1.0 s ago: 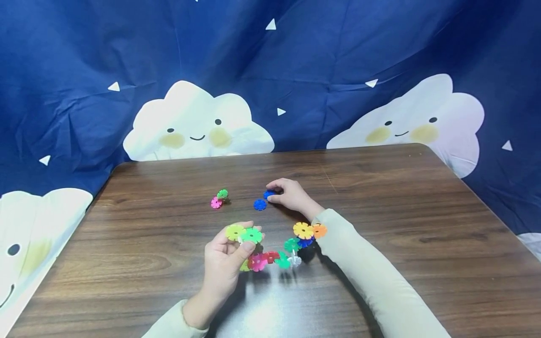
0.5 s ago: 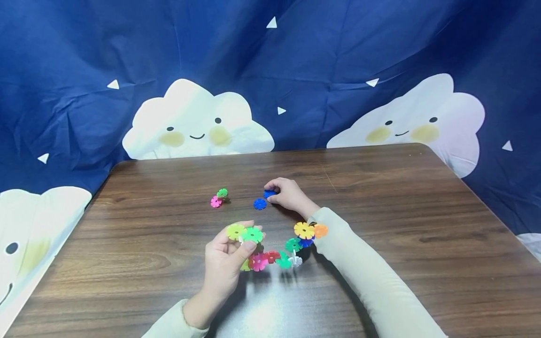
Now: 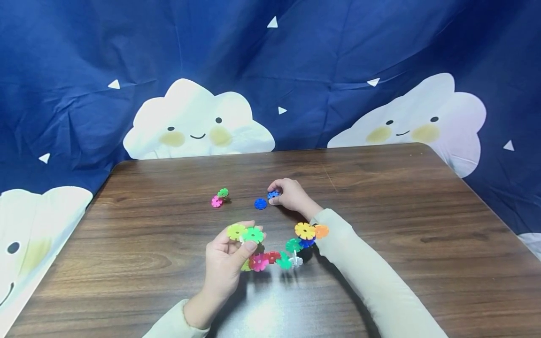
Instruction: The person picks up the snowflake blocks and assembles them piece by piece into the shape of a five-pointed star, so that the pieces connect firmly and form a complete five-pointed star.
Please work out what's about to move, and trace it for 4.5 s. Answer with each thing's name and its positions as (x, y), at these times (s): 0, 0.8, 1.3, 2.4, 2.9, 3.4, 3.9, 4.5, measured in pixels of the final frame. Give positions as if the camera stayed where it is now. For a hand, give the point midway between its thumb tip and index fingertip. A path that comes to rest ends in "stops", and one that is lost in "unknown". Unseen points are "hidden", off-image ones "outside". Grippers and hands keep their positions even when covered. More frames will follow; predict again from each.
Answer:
blue snowflake block: (273, 194) (296, 204) (323, 186) (286, 228) (279, 232) stops
left hand: (263, 233) (262, 230) (263, 229) (268, 228) (269, 229) (269, 233) (270, 237) (274, 231)
right hand: (275, 197) (305, 199) (328, 178) (298, 231) (291, 234) stops

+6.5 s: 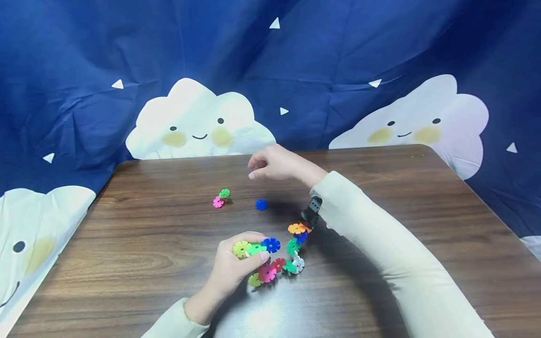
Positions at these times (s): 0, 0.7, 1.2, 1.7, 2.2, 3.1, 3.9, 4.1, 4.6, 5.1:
multicolored snowflake block chain: (279, 265) (278, 269) (277, 279) (273, 280) (273, 281) (277, 284) (276, 279) (277, 279) (278, 279) (277, 269)
blue snowflake block: (270, 245) (271, 252) (271, 259) (269, 260) (270, 260) (273, 263) (269, 259) (270, 259) (271, 259) (268, 247)
pink, green and brown snowflake block cluster: (221, 198) (221, 198) (221, 198) (221, 195) (224, 194) (245, 158) (307, 183) (312, 197) (319, 219) (316, 216)
left hand: (273, 247) (274, 254) (273, 261) (269, 260) (271, 261) (274, 265) (271, 261) (272, 261) (273, 262) (270, 251)
right hand: (256, 173) (243, 181) (234, 189) (227, 194) (230, 197) (250, 165) (302, 191) (311, 207) (317, 226) (317, 217)

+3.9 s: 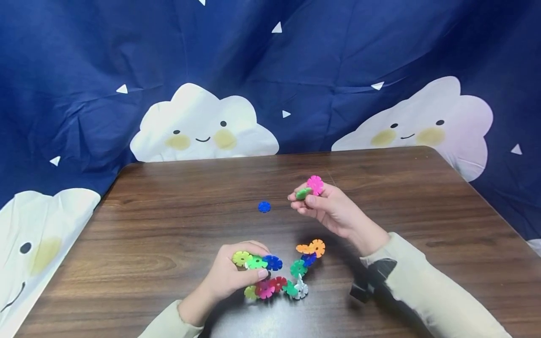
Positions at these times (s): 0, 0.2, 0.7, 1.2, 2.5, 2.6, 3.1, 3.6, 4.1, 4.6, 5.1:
multicolored snowflake block chain: (279, 283) (280, 282) (281, 282) (281, 272) (285, 265) (285, 265) (284, 263) (286, 264) (284, 266) (283, 264) (284, 258)
blue snowflake block: (272, 263) (273, 263) (274, 263) (271, 251) (277, 248) (277, 248) (277, 246) (277, 244) (277, 244) (277, 244) (274, 238)
pink, green and brown snowflake block cluster: (310, 190) (316, 204) (322, 225) (319, 222) (301, 235) (301, 235) (298, 233) (297, 231) (296, 230) (295, 231) (290, 223)
left hand: (274, 265) (275, 264) (276, 265) (273, 255) (280, 252) (280, 253) (281, 249) (281, 247) (282, 247) (282, 246) (277, 241)
right hand: (305, 195) (314, 211) (320, 230) (320, 221) (301, 235) (302, 235) (298, 231) (293, 234) (291, 234) (290, 235) (294, 228)

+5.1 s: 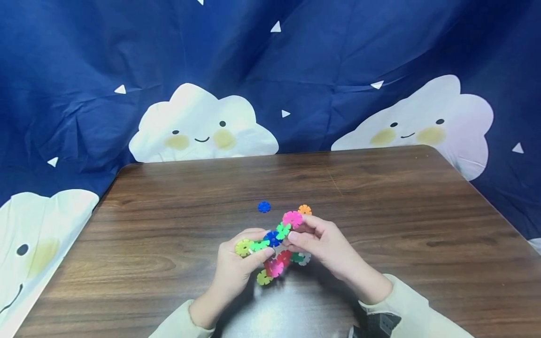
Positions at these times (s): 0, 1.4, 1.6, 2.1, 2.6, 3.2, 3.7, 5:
multicolored snowflake block chain: (283, 258) (289, 240) (292, 240) (292, 246) (290, 249) (288, 251) (288, 251) (290, 258)
blue snowflake block: (273, 238) (266, 228) (266, 230) (265, 243) (262, 247) hidden hidden hidden
pink, green and brown snowflake block cluster: (289, 223) (276, 208) (271, 210) (260, 229) (259, 236) (252, 237) (250, 236) (251, 240)
left hand: (276, 242) (267, 231) (268, 234) (269, 237) (279, 244) (272, 244) (270, 245) (272, 249)
right hand: (293, 228) (294, 238) (298, 236) (298, 241) (298, 246) (297, 248) (301, 247) (269, 206)

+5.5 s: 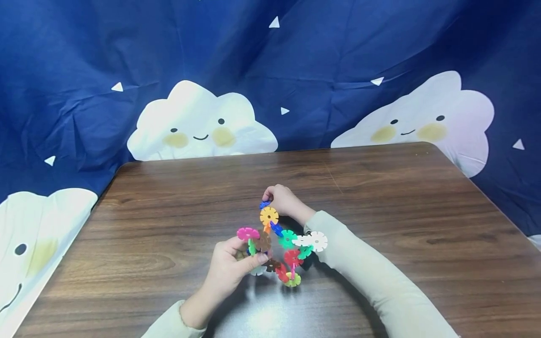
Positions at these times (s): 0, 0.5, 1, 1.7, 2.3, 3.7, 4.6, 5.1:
multicolored snowflake block chain: (291, 257) (291, 257) (291, 257) (288, 247) (281, 221) stops
blue snowflake block: (265, 205) (277, 207) (317, 189) (301, 233) (283, 231) (282, 233) stops
left hand: (273, 249) (272, 248) (273, 248) (271, 242) (273, 234) (267, 232) (266, 239) (267, 237)
right hand: (272, 206) (285, 205) (324, 190) (309, 238) (292, 237) stops

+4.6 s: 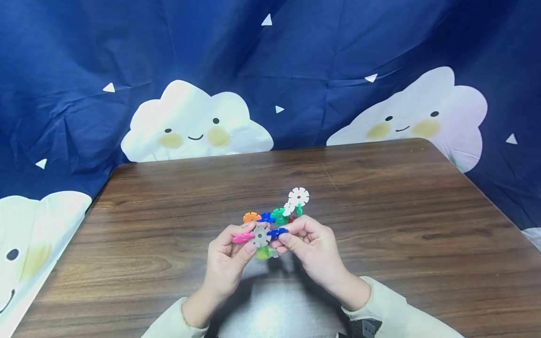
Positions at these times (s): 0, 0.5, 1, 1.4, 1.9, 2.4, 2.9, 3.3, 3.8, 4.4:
multicolored snowflake block chain: (280, 218) (278, 220) (289, 241) (294, 253) (295, 264) (295, 264) (295, 256) (291, 250) (287, 246) (287, 245)
blue snowflake block: hidden hidden hidden hidden hidden hidden hidden (262, 252) (254, 241) (253, 240)
blue snowflake block: (277, 233) (275, 233) (275, 242) (282, 253) (286, 262) (284, 262) (281, 255) (274, 245) (265, 229) (265, 226)
pink, green and brown snowflake block cluster: (250, 238) (251, 236) (249, 240) (256, 247) (260, 253) (258, 252) (256, 248) (250, 240) (243, 226) (243, 225)
left hand: (261, 239) (261, 237) (260, 241) (267, 247) (272, 254) (271, 253) (266, 246) (260, 239) (252, 229) (253, 223)
right hand: (286, 237) (285, 238) (311, 218) (277, 209) (264, 234) (270, 238) (277, 217) (284, 204) (289, 198) (289, 204)

